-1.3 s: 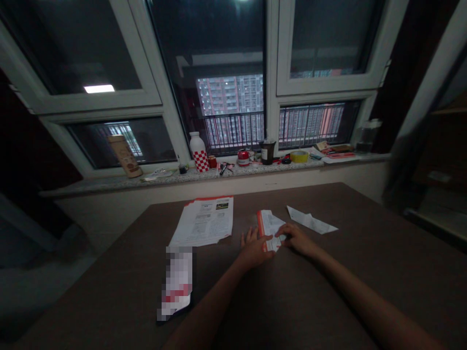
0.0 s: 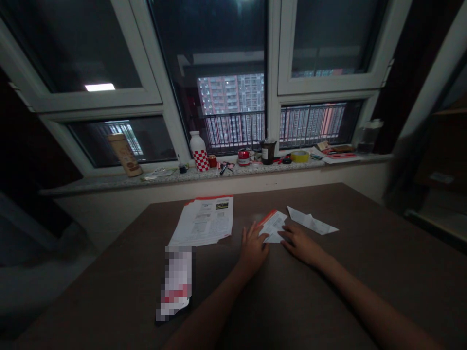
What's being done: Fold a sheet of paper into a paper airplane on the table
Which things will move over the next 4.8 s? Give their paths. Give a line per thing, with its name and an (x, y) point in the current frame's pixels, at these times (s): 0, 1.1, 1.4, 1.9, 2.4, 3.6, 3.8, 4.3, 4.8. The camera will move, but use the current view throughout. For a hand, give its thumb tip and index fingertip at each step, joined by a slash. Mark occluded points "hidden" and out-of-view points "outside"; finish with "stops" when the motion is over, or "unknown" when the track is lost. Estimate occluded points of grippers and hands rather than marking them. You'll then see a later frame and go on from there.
folded white paper with red stripe: (272, 227) (263, 229) stops
left hand: (267, 245)/(270, 237) (259, 238)/(262, 232) (270, 247)/(270, 237) (269, 242)/(270, 237) (269, 243)/(270, 238) (272, 244)/(272, 244) stops
right hand: (282, 242)/(278, 233) (285, 247)/(276, 244) (283, 252)/(273, 244) (279, 253)/(274, 246) (279, 250)/(275, 246) (279, 242)/(278, 243) stops

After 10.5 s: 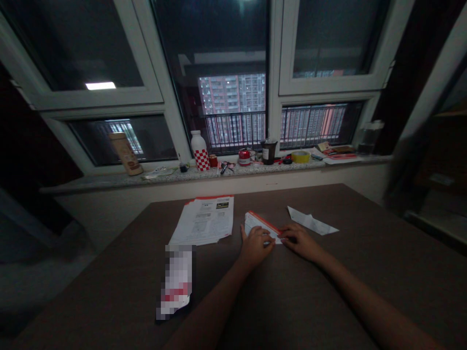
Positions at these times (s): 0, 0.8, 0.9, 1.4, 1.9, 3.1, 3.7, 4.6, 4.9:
folded white paper with red stripe: (262, 227) (267, 225) (270, 226) (273, 228) (268, 229) stops
left hand: (274, 243)/(275, 243) (263, 239)/(267, 237) (261, 238)/(266, 235) (264, 240)/(261, 235) (263, 241)/(262, 236) (264, 244)/(264, 238) (263, 240)/(262, 240) (260, 236)/(258, 236) (259, 239)/(254, 237)
right hand: (283, 241)/(279, 239) (283, 243)/(274, 235) (283, 243)/(275, 238) (283, 247)/(275, 248) (284, 240)/(276, 237) (284, 240)/(280, 237) (284, 240)/(279, 237) (284, 231)/(282, 234) (285, 233)/(284, 236)

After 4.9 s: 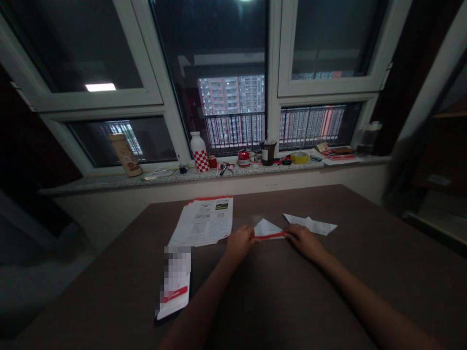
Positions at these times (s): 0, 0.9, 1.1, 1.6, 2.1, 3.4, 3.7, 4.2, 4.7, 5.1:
folded white paper with red stripe: (268, 230) (268, 232) (268, 233) (268, 234) (267, 234) (267, 243) stops
left hand: (258, 240)/(253, 238) (255, 236)/(254, 236) (255, 235)/(256, 234) (257, 238)/(260, 238) (265, 243)/(267, 238) (269, 246)/(267, 241) (271, 245)/(267, 235) stops
right hand: (284, 234)/(282, 237) (287, 233)/(282, 229) (287, 235)/(278, 233) (281, 239)/(277, 235) (281, 240)/(272, 236) (282, 239)/(273, 235) (282, 239)/(273, 236) (282, 239)/(273, 236) (279, 242)/(270, 237) (281, 243)/(270, 240)

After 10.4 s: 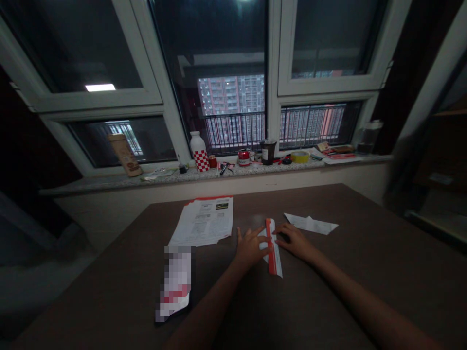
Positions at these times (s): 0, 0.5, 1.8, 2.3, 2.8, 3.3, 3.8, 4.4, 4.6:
folded white paper with red stripe: (271, 247) (271, 246) (268, 239) (268, 240) (267, 235) stops
right hand: (277, 241)/(273, 235) (278, 247)/(273, 235) (274, 246)/(273, 236) (278, 257)/(273, 238) (275, 250)/(272, 238) (277, 246)/(272, 237) (277, 251)/(271, 237) stops

